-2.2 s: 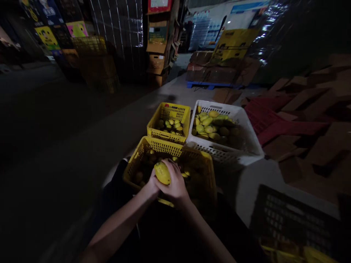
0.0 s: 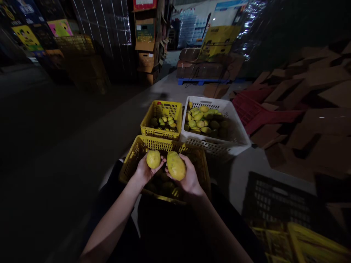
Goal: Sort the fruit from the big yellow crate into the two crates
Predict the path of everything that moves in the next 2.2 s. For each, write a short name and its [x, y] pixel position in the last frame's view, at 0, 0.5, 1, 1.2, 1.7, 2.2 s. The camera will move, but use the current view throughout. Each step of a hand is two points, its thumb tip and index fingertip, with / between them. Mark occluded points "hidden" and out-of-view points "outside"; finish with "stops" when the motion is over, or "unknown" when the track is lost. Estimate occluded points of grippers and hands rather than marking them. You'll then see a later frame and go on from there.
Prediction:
large spotted yellow mango: [175, 166] [177, 167] [174, 164] [177, 158] [178, 153] [181, 159]
small yellow mango: [154, 159] [152, 158] [156, 157] [154, 151] [158, 149] [152, 152]
left hand: [150, 151]/[158, 152] [149, 151]/[158, 151] [151, 151]/[156, 152] [159, 152]/[150, 146] [156, 151]/[153, 143] [149, 145]/[157, 146]
right hand: [178, 155]/[171, 156] [178, 157]/[172, 156] [177, 156]/[174, 158] [172, 156]/[180, 151] [180, 156]/[184, 144] [183, 152]/[177, 153]

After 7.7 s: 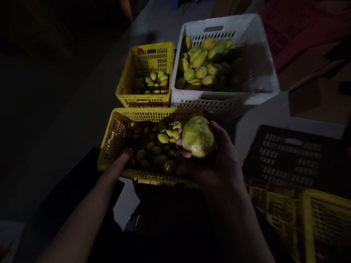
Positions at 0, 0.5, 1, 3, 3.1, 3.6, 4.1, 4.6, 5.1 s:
large yellow-green mango: [198, 137] [185, 137] [143, 155] [154, 151] [156, 146] [146, 146] [141, 144] [135, 141] [128, 142]
small green mango: hidden [136, 145] [121, 139] [114, 147] [113, 145] [115, 144] [120, 141] [105, 138] [107, 139]
left hand: [135, 161]/[135, 157] [137, 151]/[134, 146] [108, 133]/[129, 141] [100, 146]/[114, 138] [102, 140]/[114, 138] [105, 130]/[120, 138] [111, 132]/[123, 137] [112, 148]/[101, 127] [97, 139]/[103, 132]
right hand: [208, 119]/[195, 120] [194, 120]/[180, 122] [141, 138]/[145, 133] [160, 136]/[150, 140] [160, 135]/[151, 136] [149, 129]/[139, 135] unknown

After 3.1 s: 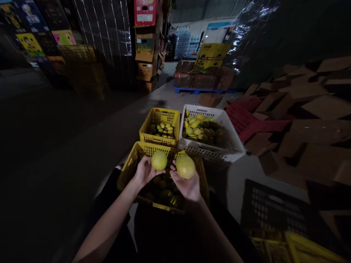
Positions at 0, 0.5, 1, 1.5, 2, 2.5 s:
large yellow-green mango: [185, 166] [177, 166] [176, 163] [174, 160] [171, 160] [176, 166]
small green mango: [159, 161] [156, 161] [154, 162] [156, 155] [155, 156] [147, 161]
left hand: [154, 156]/[159, 157] [153, 151]/[160, 159] [150, 154]/[157, 159] [161, 162]/[153, 149] [149, 155]/[152, 152] [145, 151]/[155, 159]
right hand: [188, 160]/[182, 160] [181, 156]/[174, 159] unknown

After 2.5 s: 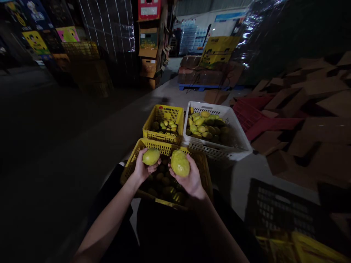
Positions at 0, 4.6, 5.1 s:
left hand: [149, 147]/[159, 155] [181, 153]/[180, 151] unknown
right hand: [184, 154]/[175, 156] [197, 155]/[193, 156] [202, 158]/[200, 158]

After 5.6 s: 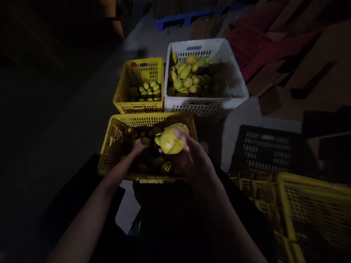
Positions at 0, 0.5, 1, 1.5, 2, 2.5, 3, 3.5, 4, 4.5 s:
large yellow mango: [173, 139] [159, 139] [151, 139] [146, 150] [152, 147] [146, 138] [147, 146] [141, 148] stops
small yellow mango: hidden [124, 140] [122, 147] [118, 152] [119, 152] [119, 139] [126, 143] [123, 142] [120, 143] [120, 144]
left hand: [150, 143]/[147, 139] [134, 148]/[125, 125] [129, 162]/[120, 138] [128, 160]/[108, 147] [126, 157]/[104, 145] [107, 144]/[115, 132] [116, 133]/[132, 151] [110, 132]/[134, 148] [109, 132]/[124, 157] [110, 133]/[127, 154]
right hand: [175, 130]/[176, 129] [147, 151]/[162, 124] [140, 154]/[151, 125] [143, 154]/[153, 145] [143, 155]/[154, 152] [144, 142]/[149, 124] [147, 133]/[140, 139] [145, 133]/[134, 152] [142, 136]/[133, 157] [141, 137]/[134, 159]

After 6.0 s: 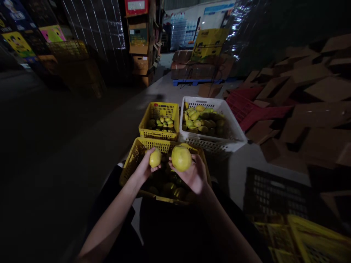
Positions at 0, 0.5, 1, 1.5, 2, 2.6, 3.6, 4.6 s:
large yellow mango: [181, 158] [182, 162] [179, 160] [177, 153] [179, 153] [178, 151] [181, 151] [191, 159]
small yellow mango: [155, 158] [155, 157] [155, 157] [155, 149] [155, 147] [151, 148] [156, 147] hidden
left hand: [154, 147]/[161, 153] [154, 149]/[157, 151] [151, 151]/[158, 153] [163, 156]/[153, 143] [151, 150]/[149, 142] [150, 146]/[154, 142] [150, 147]/[154, 145] unknown
right hand: [188, 152]/[178, 151] [183, 153]/[177, 155] [185, 151]/[176, 156] [170, 160]/[179, 145] [185, 157]/[182, 147] [187, 150]/[177, 148] [191, 149]/[180, 144] [197, 149]/[192, 151]

